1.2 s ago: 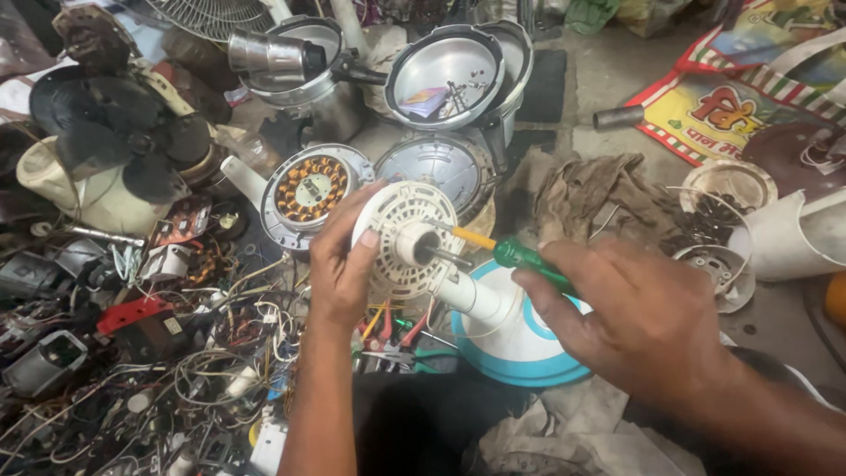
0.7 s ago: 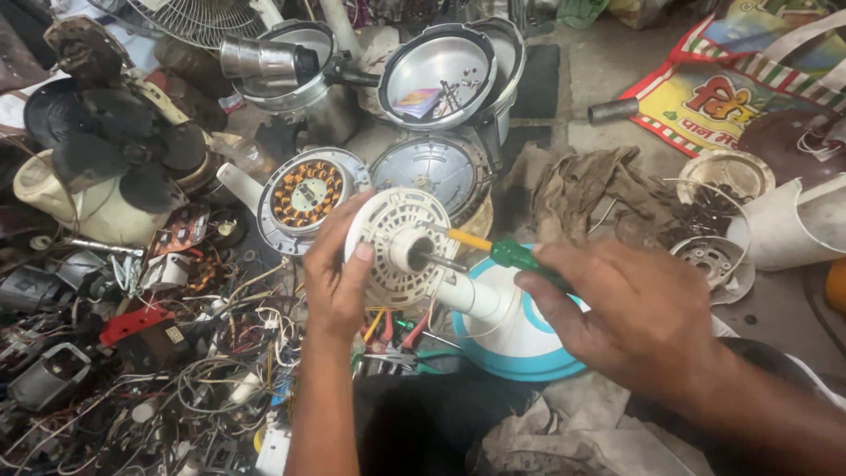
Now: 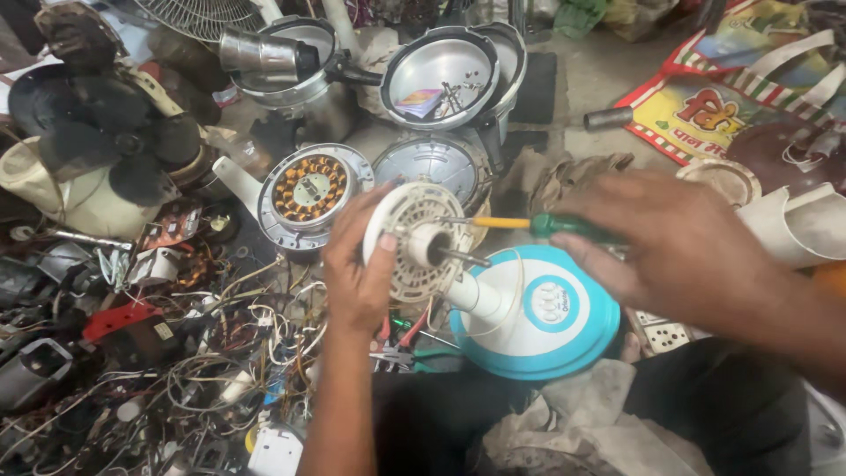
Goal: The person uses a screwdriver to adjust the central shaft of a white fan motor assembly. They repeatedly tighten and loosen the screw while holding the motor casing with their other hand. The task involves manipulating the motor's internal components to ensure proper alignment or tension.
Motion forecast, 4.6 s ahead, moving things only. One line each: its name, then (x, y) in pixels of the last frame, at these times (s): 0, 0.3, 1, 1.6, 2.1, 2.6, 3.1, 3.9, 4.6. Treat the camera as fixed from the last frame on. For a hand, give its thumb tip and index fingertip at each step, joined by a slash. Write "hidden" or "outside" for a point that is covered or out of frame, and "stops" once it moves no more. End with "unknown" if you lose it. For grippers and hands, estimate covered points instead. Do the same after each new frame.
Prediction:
screwdriver with green handle and yellow shaft: (539, 225) (551, 231) (550, 254) (547, 252) (545, 252) (549, 269) (549, 284) (569, 283) (585, 302)
white fan motor assembly on blue base: (423, 246) (431, 249) (432, 254) (441, 255) (439, 254) (435, 263) (445, 266) (458, 278) (474, 277)
left hand: (390, 235)/(392, 197) (405, 244)/(403, 201) (401, 248)/(403, 205) (417, 255)/(416, 211) (417, 255)/(410, 206) (411, 246)/(405, 210) (422, 250)/(416, 213) (454, 237)/(442, 219) (475, 229)/(474, 215)
right hand: (565, 254)/(557, 210) (565, 260)/(561, 214) (546, 286)/(546, 241) (562, 271)/(555, 246) (549, 267)/(542, 242) (552, 278)/(541, 242) (565, 300)/(561, 292) (567, 313)/(551, 276) (576, 292)/(571, 306)

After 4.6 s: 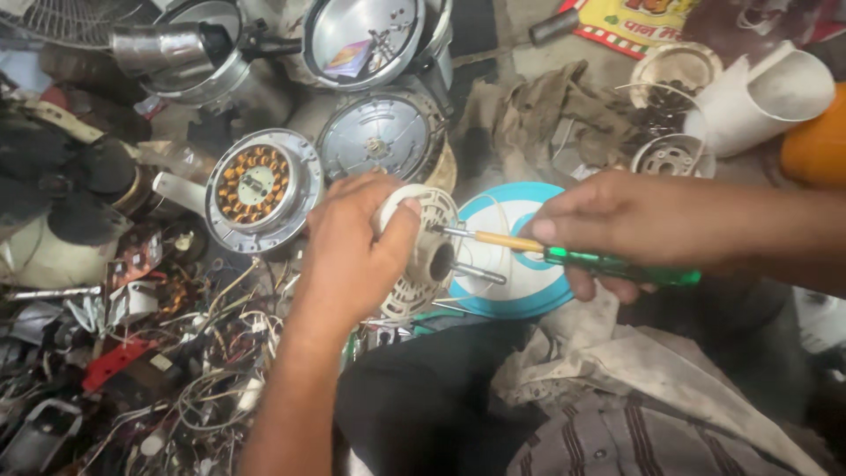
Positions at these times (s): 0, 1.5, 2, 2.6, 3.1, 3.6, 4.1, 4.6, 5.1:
screwdriver with green handle and yellow shaft: (550, 253) (538, 239) (546, 233) (590, 225) (556, 253) (555, 251) (550, 262) (551, 248) (563, 255)
white fan motor assembly on blue base: (426, 257) (433, 252) (437, 250) (441, 247) (443, 249) (441, 249) (439, 250) (456, 246) (462, 241)
left hand: (413, 206)/(412, 190) (424, 191)/(413, 206) (431, 192)/(425, 197) (437, 180)/(424, 196) (435, 176)/(420, 200) (431, 175)/(417, 201) (427, 176)/(416, 199) (439, 177)/(428, 197) (446, 172)/(436, 197)
right hand: (536, 247)/(539, 259) (550, 251)/(548, 246) (551, 246)/(547, 243) (612, 259)/(589, 214) (557, 283)/(528, 243) (555, 280)/(523, 239) (560, 254)/(520, 253) (570, 274)/(555, 236) (591, 284)/(560, 237)

